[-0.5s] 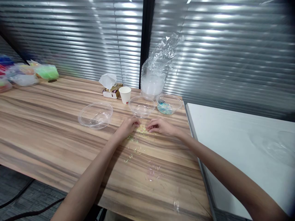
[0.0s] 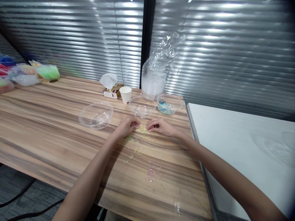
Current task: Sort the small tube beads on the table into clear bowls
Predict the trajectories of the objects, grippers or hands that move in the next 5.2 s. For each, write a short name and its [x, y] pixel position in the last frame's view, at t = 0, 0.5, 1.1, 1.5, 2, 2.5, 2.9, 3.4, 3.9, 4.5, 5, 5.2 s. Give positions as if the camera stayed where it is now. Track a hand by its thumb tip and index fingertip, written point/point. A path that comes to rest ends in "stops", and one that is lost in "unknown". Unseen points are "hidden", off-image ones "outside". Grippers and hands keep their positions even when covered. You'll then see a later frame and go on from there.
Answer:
left hand: [137, 126]/[139, 126] [137, 125]/[140, 127] [140, 123]/[141, 126] [147, 163]/[152, 167] [141, 133]/[141, 135] [132, 129]/[136, 130] [142, 139]/[141, 139] [141, 139]/[143, 142] [159, 165]/[160, 169] [141, 131]/[144, 133] [140, 126]/[142, 129] [144, 129]/[145, 133]
right hand: [148, 131]/[147, 132] [148, 130]/[148, 132] [154, 136]/[153, 139] [161, 164]/[159, 168] [149, 131]/[144, 133] [144, 132]/[142, 134] [146, 130]/[144, 133] [162, 166]/[159, 169] [154, 145]/[151, 147] [159, 158]/[158, 161] [213, 189]/[201, 174] [223, 203]/[211, 181]

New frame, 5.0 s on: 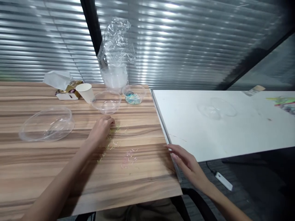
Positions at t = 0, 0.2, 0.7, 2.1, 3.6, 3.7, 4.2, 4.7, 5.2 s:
clear plastic bowl: [47, 125] [47, 125] [47, 125] [47, 125] [47, 125] [47, 125] [47, 125] [47, 125] [90, 157]
clear bowl of blue beads: [135, 96] [135, 96] [135, 96] [135, 96] [135, 96] [135, 96] [135, 97] [135, 104] [135, 102]
left hand: [111, 124]/[113, 127] [113, 126]/[116, 129] [119, 169]/[128, 166] [114, 160]/[119, 158] [114, 172]/[122, 167] [115, 177]/[122, 169] [114, 193]/[121, 178] [70, 156]/[65, 143] [92, 184]/[104, 177]
right hand: [172, 154]/[165, 147] [179, 161]/[172, 149] [176, 161]/[171, 161] [132, 157]/[129, 160] [137, 128]/[135, 127] [142, 119]/[140, 115] [139, 102]/[139, 101] [142, 110]/[140, 103] [161, 181]/[154, 166]

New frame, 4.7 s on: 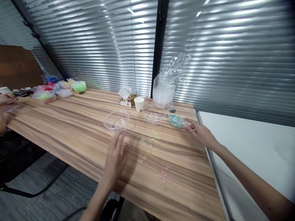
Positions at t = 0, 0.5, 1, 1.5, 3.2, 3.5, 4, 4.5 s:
clear plastic bowl: [116, 120] [146, 150] [167, 204] outside [148, 174] [90, 124] [55, 107] [55, 107]
pink tube beads: [164, 173] [164, 173] [166, 168] hidden [152, 181] [99, 139] [62, 109] [62, 109]
left hand: [127, 144]/[127, 134] [144, 172]/[149, 172] [165, 190]/[171, 168] [191, 175]/[194, 158] [137, 183]/[145, 178] [98, 124]/[99, 122] [114, 116]/[114, 113] [141, 133]/[146, 126]
right hand: [186, 126]/[184, 119] [209, 212]/[204, 188] unknown

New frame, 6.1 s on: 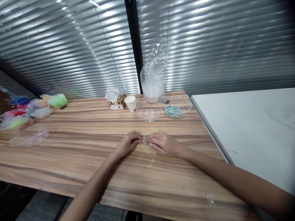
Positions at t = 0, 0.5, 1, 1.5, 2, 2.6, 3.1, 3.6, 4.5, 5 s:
yellow and green tube beads: [147, 144] [149, 144] [151, 143] [152, 139] [151, 139] [153, 142] [152, 143] [152, 143] [152, 143] [157, 142]
left hand: [142, 140]/[143, 141] [145, 152]/[142, 147] [144, 152]/[143, 146] [145, 146]/[146, 146] [142, 144]/[146, 144] [147, 145]/[148, 147] [67, 120]/[68, 122] unknown
right hand: [151, 145]/[147, 144] [154, 143]/[151, 145] [154, 161]/[152, 159] [152, 155]/[150, 154] [152, 152]/[151, 151] [157, 141]/[156, 145] [162, 136]/[159, 140] [161, 136]/[158, 139] [172, 117]/[167, 124] [161, 135]/[157, 129]

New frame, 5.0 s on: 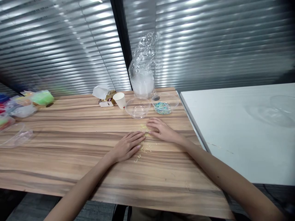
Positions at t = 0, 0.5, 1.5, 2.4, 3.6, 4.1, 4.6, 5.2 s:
yellow and green tube beads: [146, 139] [143, 138] [142, 145] [142, 139] stops
left hand: [140, 147]/[147, 138] [137, 145]/[144, 139] [139, 140]/[141, 141] outside [141, 136]/[144, 125] [144, 131]/[144, 133] [133, 130]/[135, 130] [128, 160]/[133, 145]
right hand: [149, 132]/[145, 126] [146, 137]/[144, 135] [140, 139]/[139, 142] [143, 138]/[137, 139] [160, 111]/[151, 118] [165, 109]/[157, 115] [165, 109]/[157, 116] [156, 128]/[151, 124]

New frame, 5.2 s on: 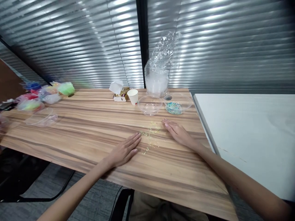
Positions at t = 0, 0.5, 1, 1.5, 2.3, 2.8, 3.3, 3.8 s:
left hand: [137, 150]/[142, 138] [142, 176]/[145, 158] [171, 181]/[173, 156] [158, 190]/[158, 164] [146, 172]/[151, 158] [143, 162]/[146, 149] [146, 171]/[151, 157] [164, 185]/[171, 166]
right hand: [166, 125]/[161, 122] [181, 164]/[174, 148] [185, 173]/[182, 153] [175, 174]/[170, 153] [155, 172]/[148, 154] [156, 172]/[151, 155] [175, 167]/[167, 151] [172, 162]/[164, 148]

